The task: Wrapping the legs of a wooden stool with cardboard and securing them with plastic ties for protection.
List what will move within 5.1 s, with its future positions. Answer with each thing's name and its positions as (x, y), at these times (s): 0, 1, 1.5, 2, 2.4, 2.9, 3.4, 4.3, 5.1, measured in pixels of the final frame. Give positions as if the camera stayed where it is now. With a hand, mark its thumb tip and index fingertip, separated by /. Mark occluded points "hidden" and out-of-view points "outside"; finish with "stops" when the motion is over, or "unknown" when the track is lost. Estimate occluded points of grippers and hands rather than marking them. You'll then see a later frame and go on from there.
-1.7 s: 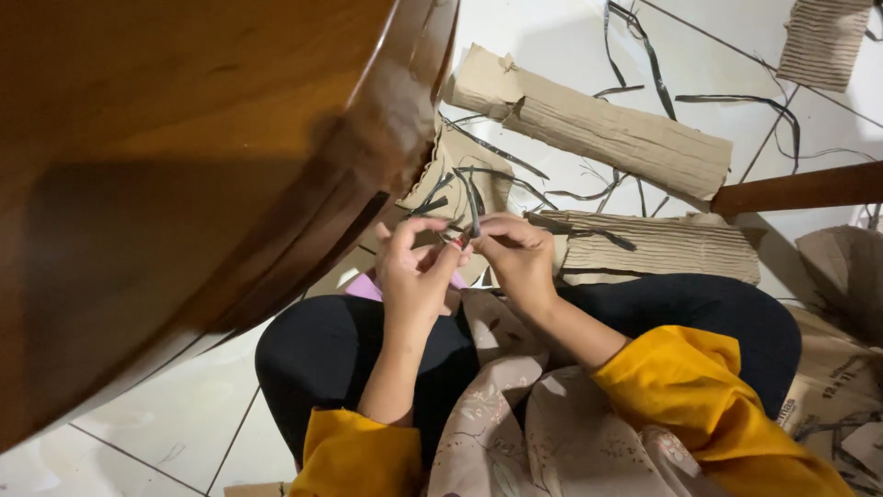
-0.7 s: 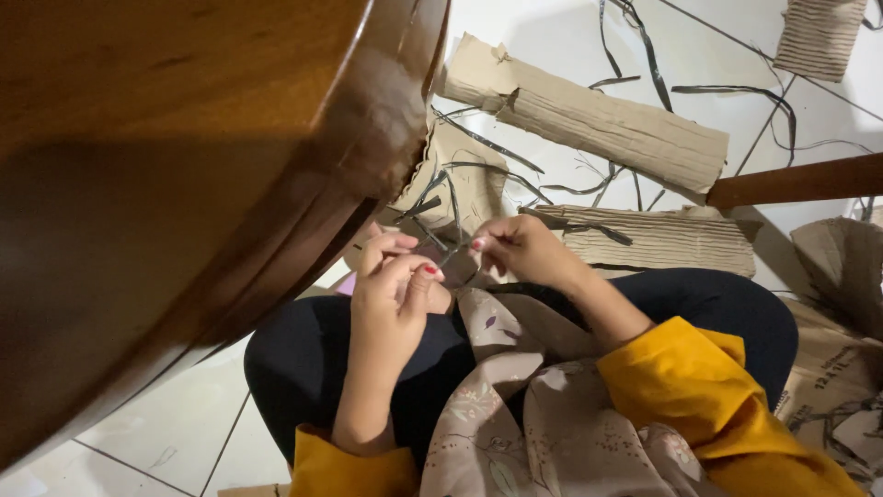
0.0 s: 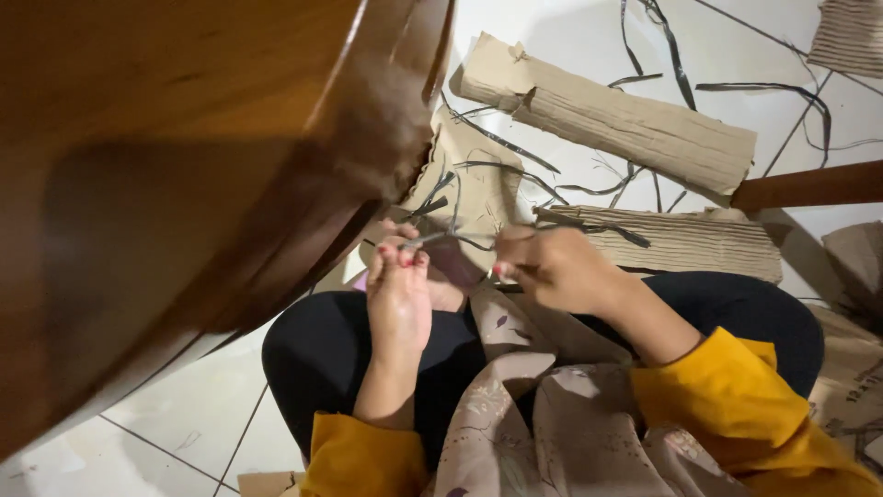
long black plastic tie: (444, 236) (450, 208) (453, 208) (457, 215) (459, 221) (455, 216) (454, 210) (461, 212) (443, 211)
left hand: (383, 243)/(399, 251) (451, 229)/(428, 205) (457, 225)/(443, 213) (472, 222)/(458, 208) (467, 227)/(455, 212) (452, 223)/(450, 213) (460, 216)/(457, 217) (452, 225)/(461, 210) (417, 235)/(416, 229)
right hand: (502, 272)/(495, 274) (488, 200)/(507, 213) (482, 234)/(482, 235) (462, 267)/(462, 279) (494, 215)/(504, 190) (460, 236)/(464, 216) (462, 224)/(465, 215) (461, 224)/(462, 193) (485, 189)/(489, 189)

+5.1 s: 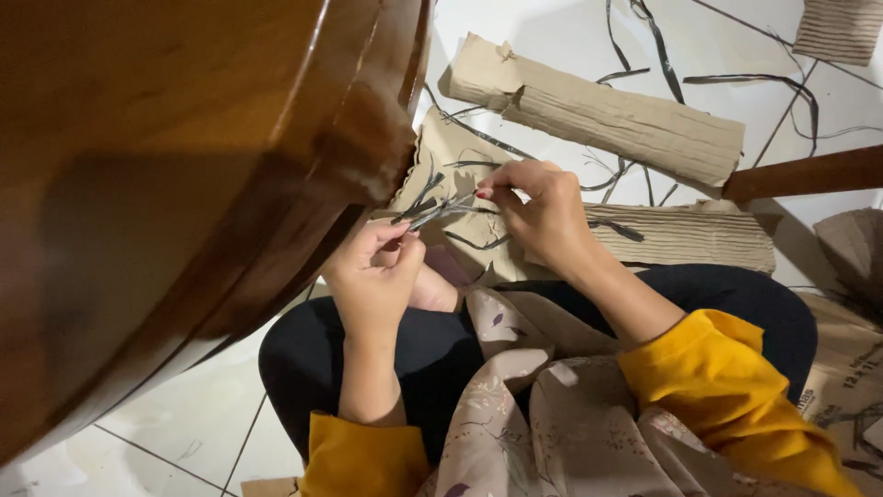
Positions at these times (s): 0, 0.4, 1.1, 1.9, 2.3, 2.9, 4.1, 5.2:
long black plastic tie: (436, 211) (433, 207) (429, 203) (435, 209) (435, 210) (431, 214) (447, 207) (454, 211)
short black plastic tie: (608, 225) (608, 225) (546, 215) (536, 128) (529, 206) (531, 119) (483, 220) (479, 246)
left hand: (409, 235)/(408, 229) (411, 241)/(409, 239) (511, 294)/(506, 281) (428, 246)/(407, 244) (443, 253)/(435, 250) (415, 228)/(397, 227) (470, 235)/(460, 232) (483, 231)/(474, 230)
right hand: (476, 187)/(480, 188) (460, 158)/(464, 158) (548, 200)/(551, 198) (541, 141)/(538, 134) (528, 213)/(526, 204) (549, 136)/(547, 130) (490, 232)/(491, 234) (486, 225)/(490, 219)

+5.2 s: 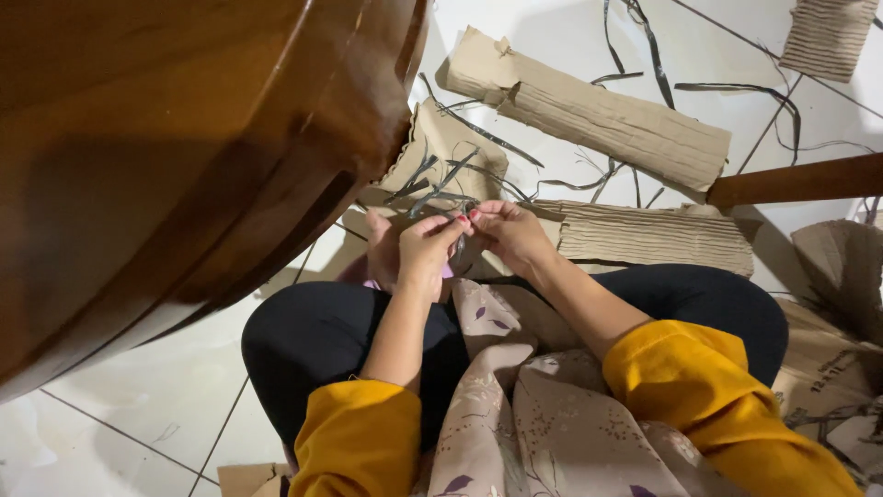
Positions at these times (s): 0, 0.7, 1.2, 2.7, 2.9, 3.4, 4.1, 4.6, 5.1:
long black plastic tie: (441, 199) (435, 200) (435, 199) (447, 172) stops
short black plastic tie: (464, 232) (459, 219) (462, 216) (470, 177) (467, 188) (473, 188) (467, 192) (475, 184) (477, 186)
left hand: (469, 219)/(460, 218) (458, 232)/(451, 225) (460, 232)/(460, 226) (433, 205)/(447, 218) (447, 205)/(456, 210) (454, 207)/(466, 194) (438, 207)/(453, 197) (442, 198)/(456, 197) (462, 201)/(461, 196)
right hand: (472, 214)/(476, 209) (452, 216)/(464, 211) (463, 220)/(466, 224) (491, 190)/(480, 185) (497, 196)/(480, 184) (477, 196)/(483, 197) (467, 193)/(465, 191) (477, 186)/(473, 182) (481, 194)/(475, 188)

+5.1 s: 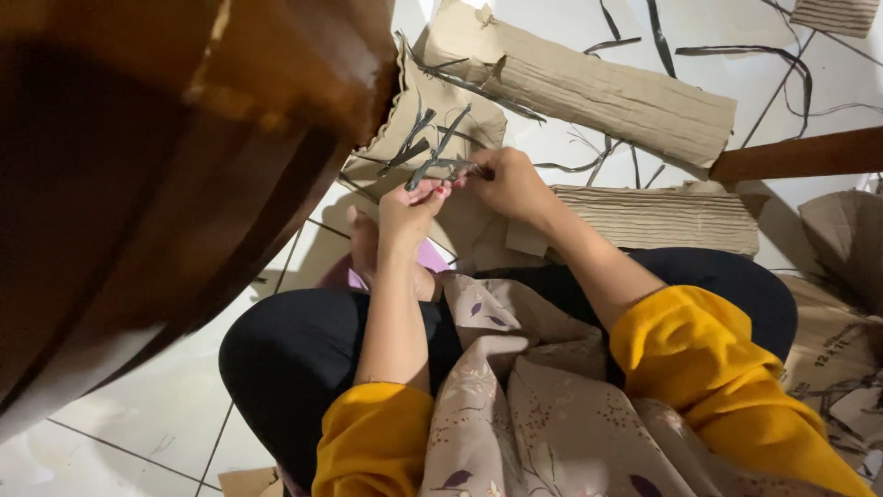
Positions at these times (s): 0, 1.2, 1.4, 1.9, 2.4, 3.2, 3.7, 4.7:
short black plastic tie: (462, 171) (457, 179) (453, 178) (453, 175) (450, 171) (452, 171) (451, 170) (468, 148)
right hand: (466, 180)/(459, 174) (449, 189)/(453, 179) (453, 191)/(448, 185) (455, 185)/(453, 178) (445, 173)/(446, 178) (452, 178)/(458, 157) (452, 184)/(454, 161) (466, 153)/(456, 126)

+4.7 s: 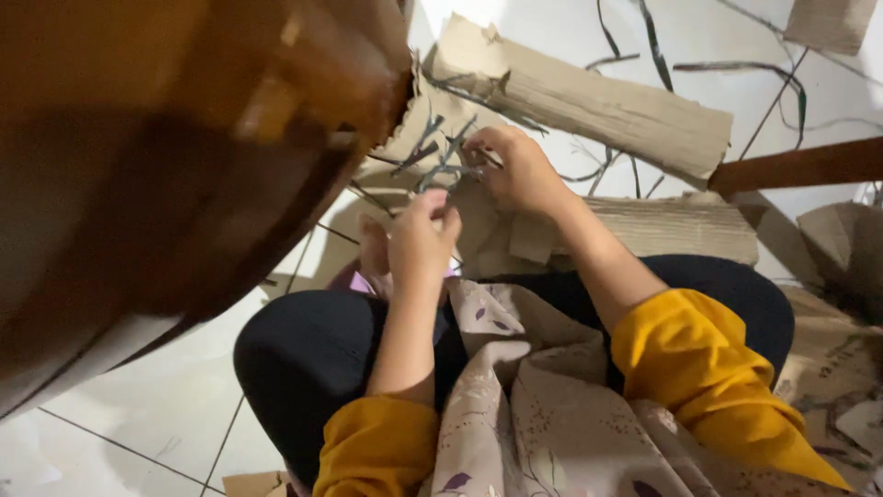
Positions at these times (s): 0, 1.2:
long black plastic tie: (440, 168) (373, 194)
left hand: (453, 210)/(445, 194) (407, 294)/(377, 242)
right hand: (476, 168)/(467, 142) (347, 217)/(387, 165)

